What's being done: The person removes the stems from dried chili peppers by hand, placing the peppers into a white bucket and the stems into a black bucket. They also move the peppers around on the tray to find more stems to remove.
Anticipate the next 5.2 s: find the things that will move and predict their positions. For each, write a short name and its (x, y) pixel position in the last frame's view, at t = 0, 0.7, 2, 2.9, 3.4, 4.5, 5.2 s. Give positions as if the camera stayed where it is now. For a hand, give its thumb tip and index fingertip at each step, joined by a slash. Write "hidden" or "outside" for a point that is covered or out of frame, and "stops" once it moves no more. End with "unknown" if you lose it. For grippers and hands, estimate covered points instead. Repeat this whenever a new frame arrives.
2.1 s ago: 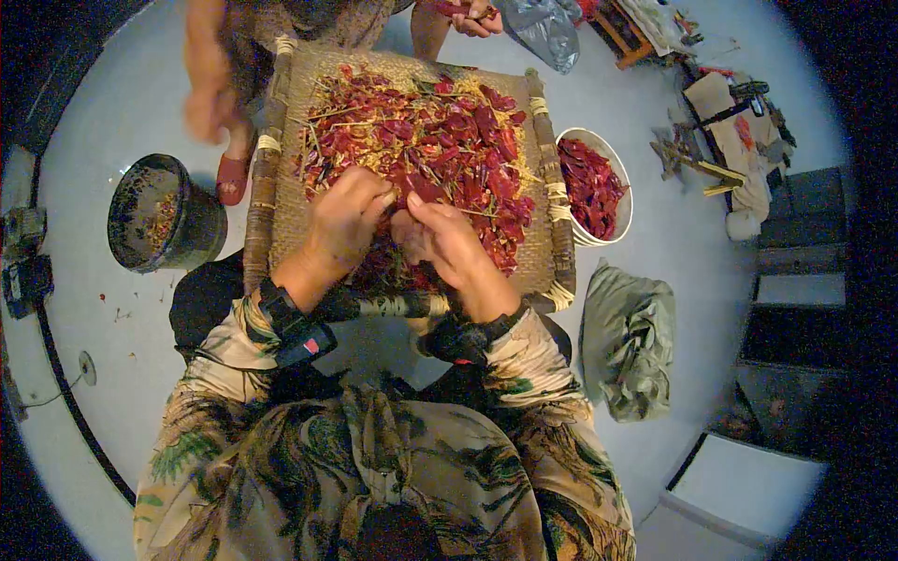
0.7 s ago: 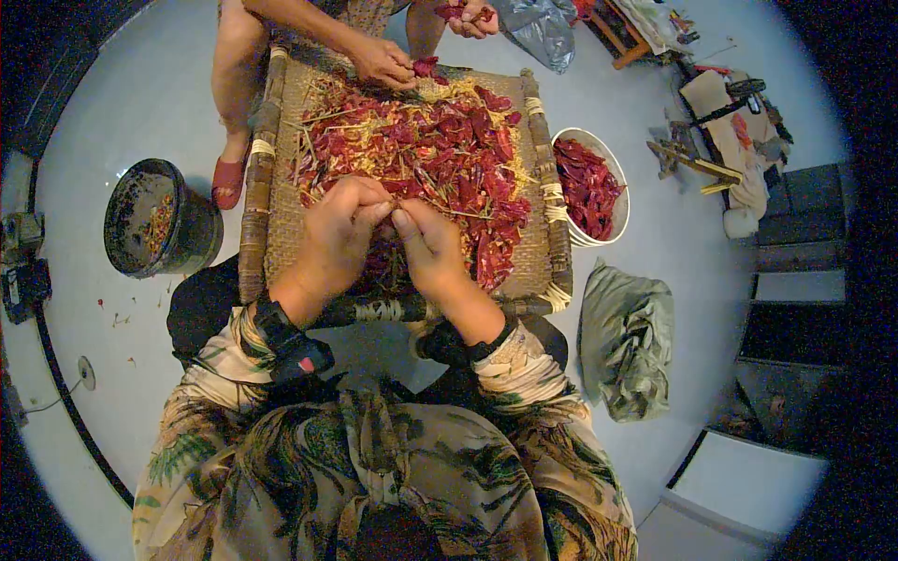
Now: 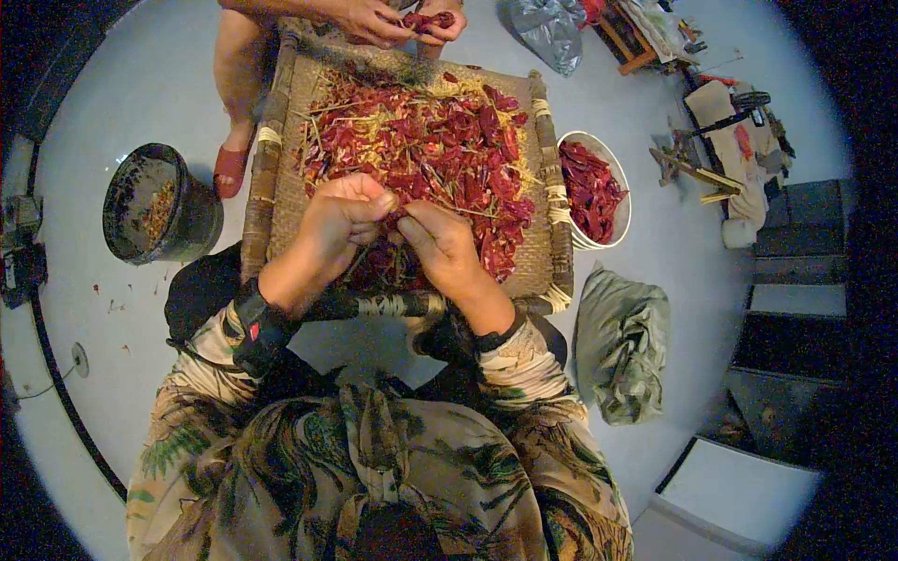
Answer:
dried red chili pepper: (394, 215) (400, 218) (405, 207) (426, 207) (430, 203) hidden hidden
left hand: (388, 197)/(380, 201) (390, 223)/(386, 218) (392, 203)/(394, 213) (282, 124)/(296, 121) (290, 128)/(298, 145) (340, 193)/(336, 185) (389, 203)/(383, 190)
right hand: (401, 222)/(395, 221) (411, 229)/(413, 222) (417, 210)/(416, 199) (432, 189)/(427, 192) (435, 184)/(427, 194) (416, 198)/(417, 190) (410, 204)/(410, 188)

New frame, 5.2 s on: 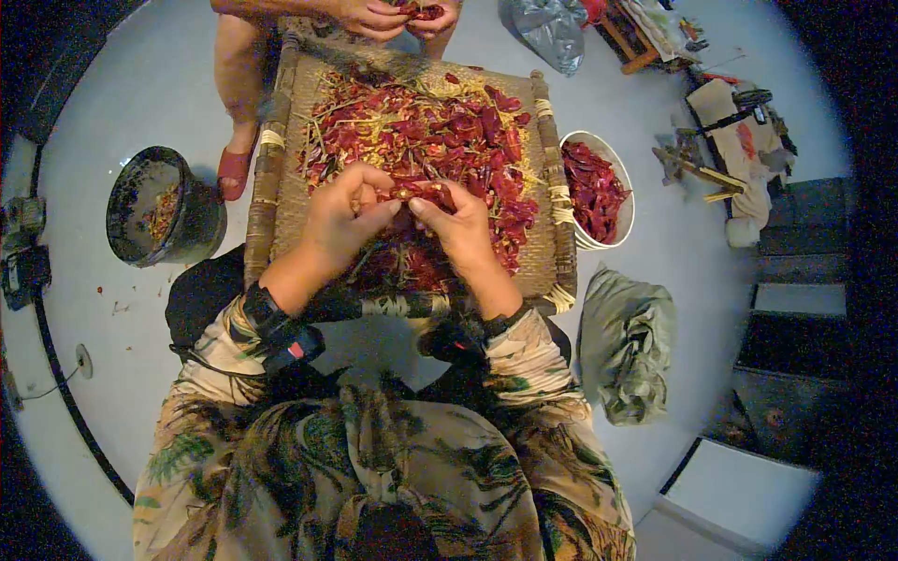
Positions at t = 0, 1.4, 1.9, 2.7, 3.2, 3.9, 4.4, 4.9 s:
dried red chili pepper: (421, 194) (424, 219) (415, 222) (430, 204) (420, 216) (421, 223) (427, 213) (445, 200)
left hand: (392, 205)/(385, 192) (397, 229)/(388, 219) (396, 233)/(387, 221) (393, 201)/(390, 211) (399, 215)/(393, 206) (392, 218)/(391, 219) (365, 186)/(363, 190) (360, 168)/(370, 170)
right hand: (413, 205)/(413, 190) (423, 228)/(412, 207) (420, 238)/(410, 209) (420, 214)/(415, 199) (404, 225)/(406, 202) (408, 234)/(409, 209) (411, 223)/(411, 205) (429, 202)/(432, 190)

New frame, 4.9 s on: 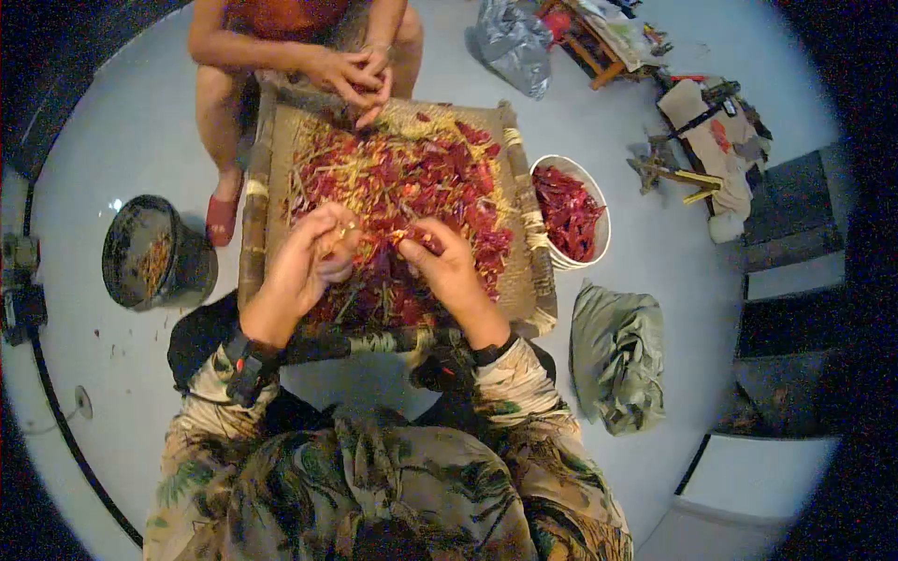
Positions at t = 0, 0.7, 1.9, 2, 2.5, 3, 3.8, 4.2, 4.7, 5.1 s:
dried red chili pepper: (417, 240) (399, 254) (391, 263) (390, 265) (388, 269) (397, 265) (460, 219) (518, 223) (600, 221) hidden
left hand: (336, 217)/(345, 218) (372, 252)/(365, 253) (376, 258)/(371, 257) (376, 259)/(370, 255) (372, 261)/(366, 260) (368, 256)/(365, 259) (118, 238)/(116, 243) (116, 248)/(115, 253) (118, 237)/(117, 239) (180, 190)/(187, 193)
right hand: (402, 243)/(404, 231) (389, 263)/(390, 242) (401, 277)/(390, 249) (405, 274)/(389, 248) (397, 281)/(385, 253) (398, 274)/(388, 247) (440, 213)/(440, 211) (532, 191)/(530, 192) (625, 208)/(607, 207) (557, 197)/(551, 200)

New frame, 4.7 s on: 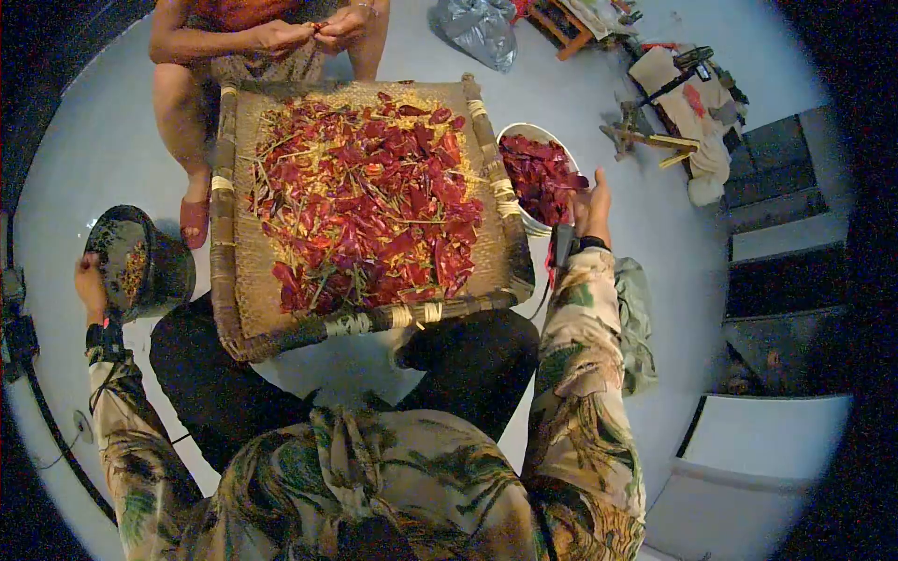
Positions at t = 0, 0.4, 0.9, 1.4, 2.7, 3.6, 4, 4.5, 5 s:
dried red chili pepper: hidden hidden (416, 189) (369, 213) (346, 226) hidden hidden hidden hidden
dried red chili pepper: hidden hidden hidden hidden hidden (440, 181) (382, 181) (401, 213) (537, 162)
left hand: (93, 253)/(93, 255) (143, 193)/(151, 195) (324, 218)/(324, 228) (357, 243)/(346, 217) (300, 198)/(300, 205) (303, 206)/(309, 204) (322, 214)/(326, 212) (333, 213)/(328, 213) (331, 214)/(324, 217)
right hand: (597, 169)/(578, 169) (524, 162)/(518, 165) (405, 195)/(417, 194) (385, 200)/(389, 209) (347, 233)/(346, 227) (434, 183)/(450, 182) (389, 196)/(393, 191) (392, 219)/(407, 210) (520, 160)/(535, 156)

